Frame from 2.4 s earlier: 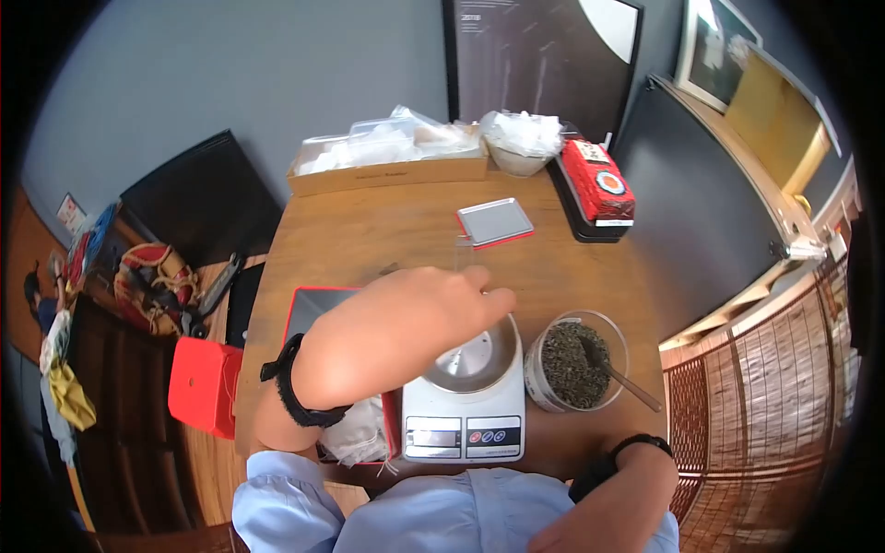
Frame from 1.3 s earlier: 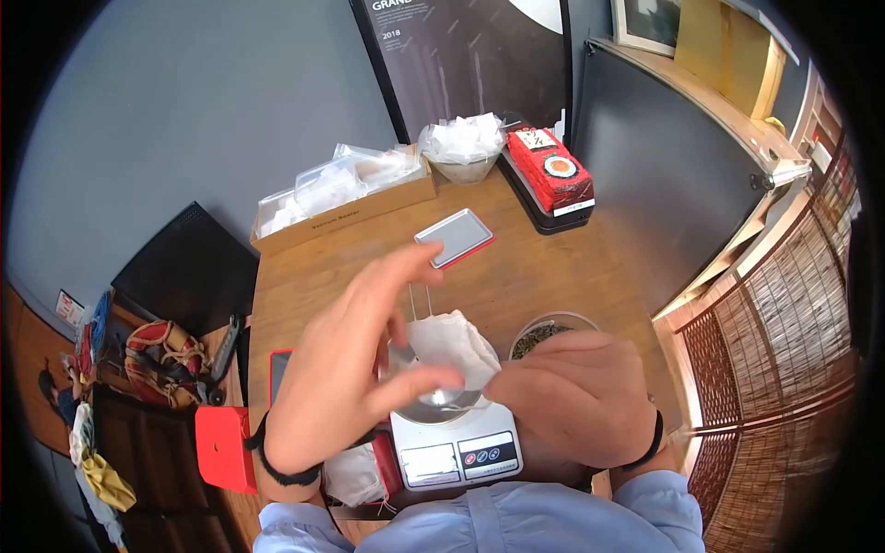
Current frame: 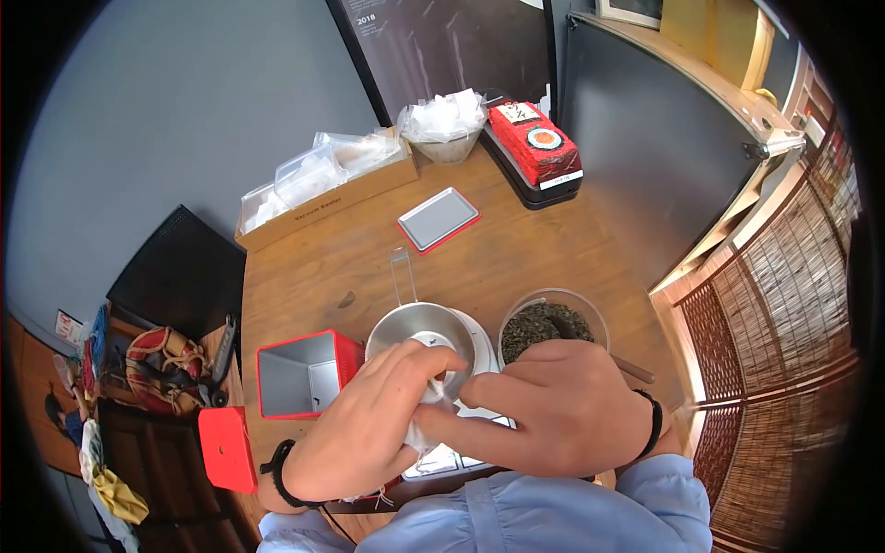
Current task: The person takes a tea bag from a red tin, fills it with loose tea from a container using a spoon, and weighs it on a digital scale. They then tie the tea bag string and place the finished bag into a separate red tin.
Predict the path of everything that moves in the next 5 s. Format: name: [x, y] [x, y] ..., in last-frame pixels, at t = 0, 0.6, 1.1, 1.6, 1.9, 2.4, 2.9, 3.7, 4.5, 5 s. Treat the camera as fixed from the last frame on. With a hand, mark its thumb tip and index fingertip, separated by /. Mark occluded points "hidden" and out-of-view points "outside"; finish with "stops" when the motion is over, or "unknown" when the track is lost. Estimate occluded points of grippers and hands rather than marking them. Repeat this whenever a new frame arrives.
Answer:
white drawstring tea bag: [429, 415] [428, 410] [443, 469] [431, 465] [424, 405] [460, 381] [491, 353] [493, 355] [519, 355] [536, 340]
long metal spoon: [617, 362] [617, 362] [617, 362] [617, 362] [617, 362] [593, 342] [602, 317] [584, 296] [623, 292] [640, 248]
left hand: [425, 425]/[455, 363] [426, 428]/[456, 348] [460, 457]/[456, 417] [454, 443]/[443, 404] [423, 412]/[420, 372] [442, 393]/[458, 348] [478, 372]/[493, 316] [487, 371]/[491, 323] [503, 385]/[530, 316] [537, 370]/[552, 304]
right hand: [474, 424]/[463, 412] [481, 407]/[471, 390] [507, 440]/[497, 442] [528, 415]/[515, 414] [536, 432]/[574, 378] [637, 373]/[620, 343] [636, 314]/[619, 310] [614, 278]/[594, 284] [694, 312]/[658, 292] [691, 263]/[669, 239]

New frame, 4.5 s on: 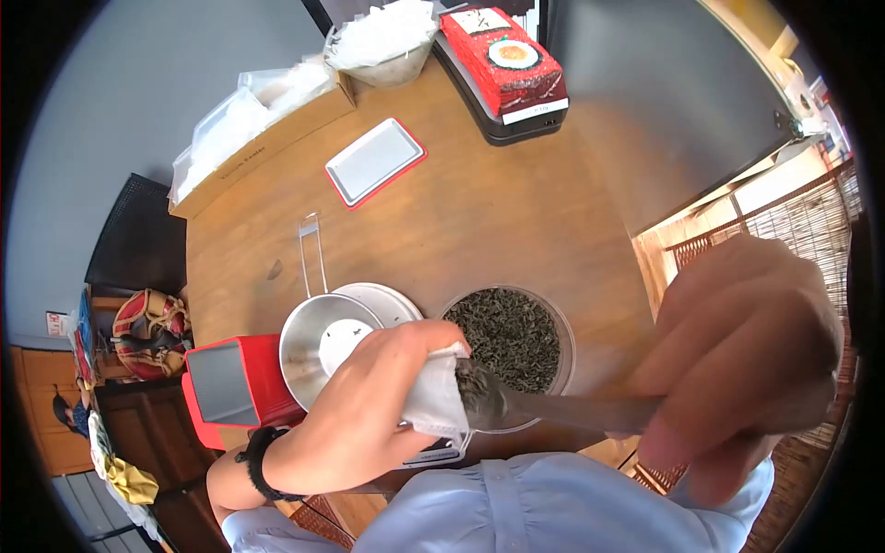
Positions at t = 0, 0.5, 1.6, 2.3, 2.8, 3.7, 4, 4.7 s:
white drawstring tea bag: [438, 395] [458, 389] [448, 423] [448, 421] [452, 423] [454, 436] [451, 437] [409, 431]
long metal spoon: [588, 411] [623, 424] [697, 423] [675, 399] [664, 437] [672, 428] [640, 360] [570, 341]
left hand: [421, 425]/[455, 348] [460, 419]/[485, 344] [467, 437]/[490, 385] [456, 445]/[486, 386] [453, 453]/[488, 391] [484, 450]/[492, 403] [479, 444]/[486, 404] [448, 444]/[434, 383]
right hand: [678, 520]/[648, 428] outside/[713, 400] unknown

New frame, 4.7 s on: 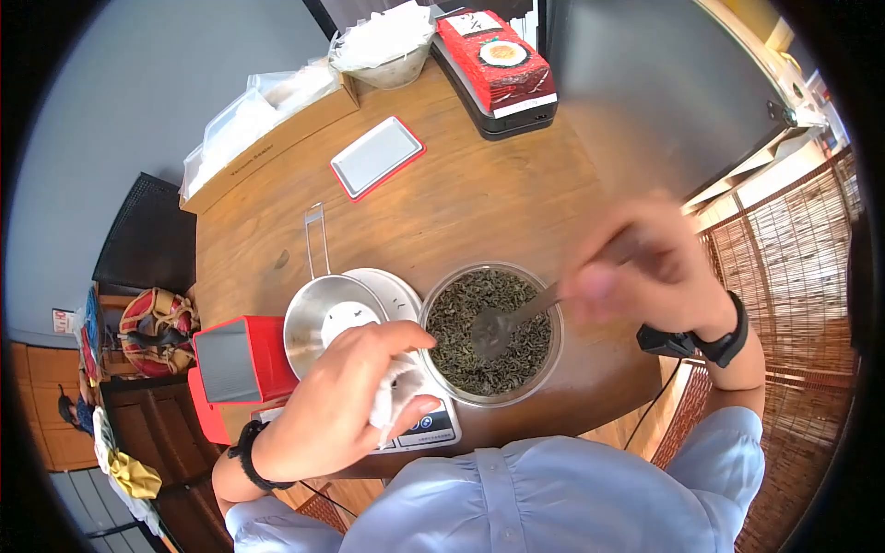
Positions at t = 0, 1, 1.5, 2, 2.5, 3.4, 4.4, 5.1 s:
white drawstring tea bag: [398, 391] hidden hidden [426, 466] hidden hidden [367, 317] [375, 280]
long metal spoon: [546, 299] [519, 266] stops
left hand: [436, 408]/[421, 342] [411, 495]/[436, 441] [397, 512]/[379, 454] [337, 520]/[336, 509] [307, 542]/[305, 531] [271, 444]/[255, 427] [301, 384]/[345, 369] [328, 366]/[330, 358]
right hand: [575, 278]/[569, 276] [420, 478]/[403, 456] [425, 477]/[420, 473] [394, 488]/[367, 481] [372, 503]/[354, 498] [432, 401]/[372, 345] [446, 370]/[414, 310] [448, 377]/[410, 329]

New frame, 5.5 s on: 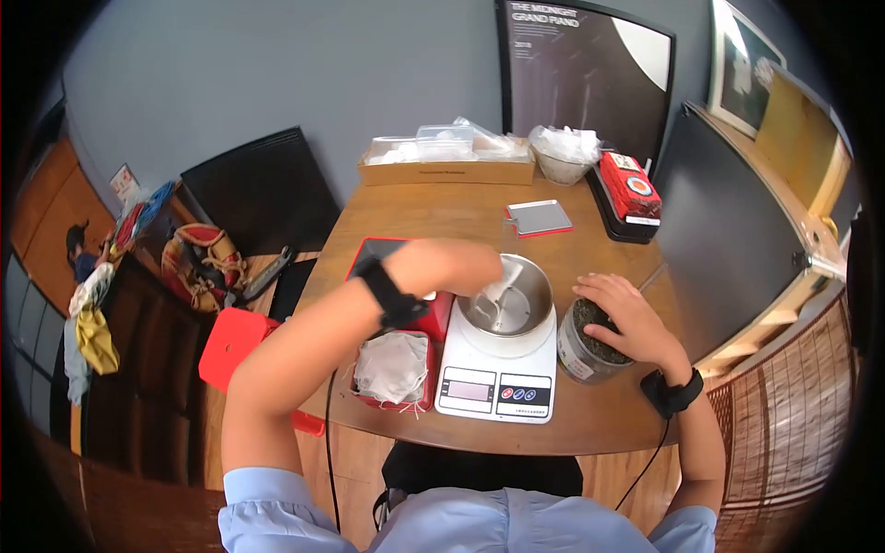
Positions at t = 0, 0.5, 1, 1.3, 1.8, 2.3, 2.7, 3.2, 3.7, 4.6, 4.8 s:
white drawstring tea bag: [503, 281] [394, 248] [403, 292] stops
white drawstring tea bag: hidden hidden [402, 345] [402, 343] [393, 337] [462, 312] [535, 317] [560, 318] [559, 328] [557, 344] [556, 345]
left hand: [469, 283]/[475, 284] [351, 247]/[372, 236] [377, 386]/[400, 362] [373, 366]/[376, 355] [357, 352]/[372, 337] [438, 315]/[444, 295] [519, 331]/[545, 312] [540, 325]/[550, 310] [543, 348]/[544, 328] [536, 365]/[553, 327] [540, 359]/[558, 322]
right hand: [588, 330]/[580, 290] [589, 329]/[579, 287] [589, 328]/[576, 289] [591, 325]/[578, 288] [591, 324]/[577, 288] [595, 320]/[583, 289] [583, 337]/[564, 317] [581, 335]/[579, 323] [593, 347]/[590, 332] [592, 339]/[585, 321] [589, 348]/[574, 331]

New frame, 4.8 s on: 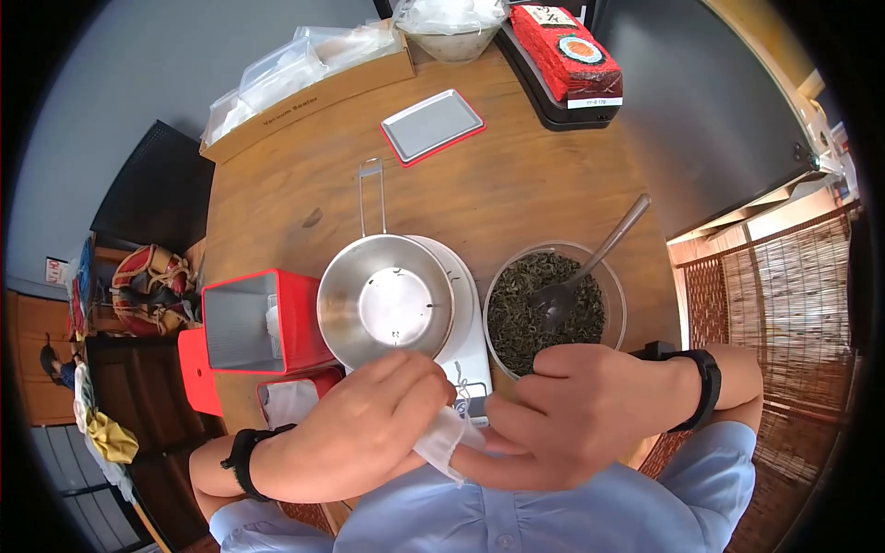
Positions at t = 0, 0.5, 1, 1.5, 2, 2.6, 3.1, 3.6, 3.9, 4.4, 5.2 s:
long metal spoon: [592, 263] [592, 263] [593, 276] [599, 297] [644, 281] [614, 296] [609, 347] [700, 272] [595, 280] [614, 263] [614, 263]
white drawstring tea bag: [447, 441] [440, 406] [438, 353] [443, 351] [463, 335] [488, 346] [495, 349] [468, 338] [391, 333] [374, 487] [383, 363]
left hand: [434, 446]/[447, 398] [416, 424]/[427, 370] [416, 373]/[432, 317] [417, 373]/[435, 318] [462, 364]/[470, 309] [475, 379]/[505, 302] [482, 385]/[509, 308] [476, 374]/[489, 308] [449, 391]/[450, 269] [450, 468]/[428, 470] [416, 475]/[343, 276]
right hand: [504, 433]/[468, 432] [574, 340]/[565, 296] [631, 273]/[621, 263] [631, 301]/[618, 285] [671, 288]/[668, 262] [664, 301]/[654, 277] [665, 336]/[695, 300] [731, 255]/[755, 212] [629, 285]/[618, 260] [616, 324]/[579, 271] [458, 365]/[435, 354]

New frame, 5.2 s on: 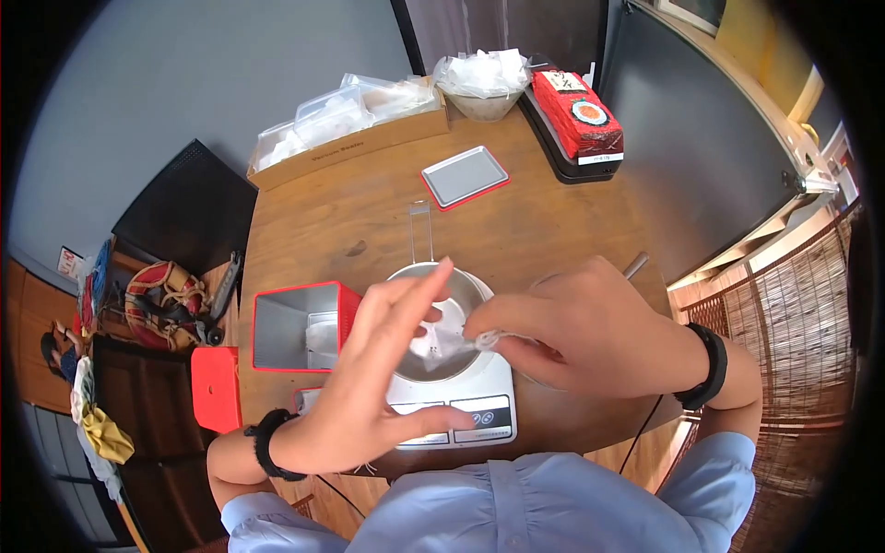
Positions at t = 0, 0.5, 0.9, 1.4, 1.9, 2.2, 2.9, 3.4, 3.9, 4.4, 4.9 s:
white drawstring tea bag: [448, 343] [460, 359] [453, 382] [431, 327] [414, 294] [414, 294] [406, 292] [333, 335] stops
white drawstring tea bag: hidden hidden hidden hidden hidden hidden hidden [328, 419] [328, 419] [335, 416] [306, 394]
left hand: [470, 435]/[444, 263] [429, 377]/[440, 326] [388, 395]/[409, 411] [334, 344]/[355, 351] [355, 386]/[373, 366] [355, 380]/[373, 351] [354, 334]/[363, 314] [275, 389]/[280, 343] [283, 381]/[294, 365] [311, 461]/[328, 441] [296, 424]/[288, 407]
right hand: [506, 342]/[491, 331] [476, 358]/[473, 352] [466, 377]/[482, 368] [471, 317]/[464, 300] [477, 307]/[443, 266] [538, 325]/[528, 287] [522, 383]/[500, 314] [519, 375]/[502, 319] [508, 371]/[506, 317] stops

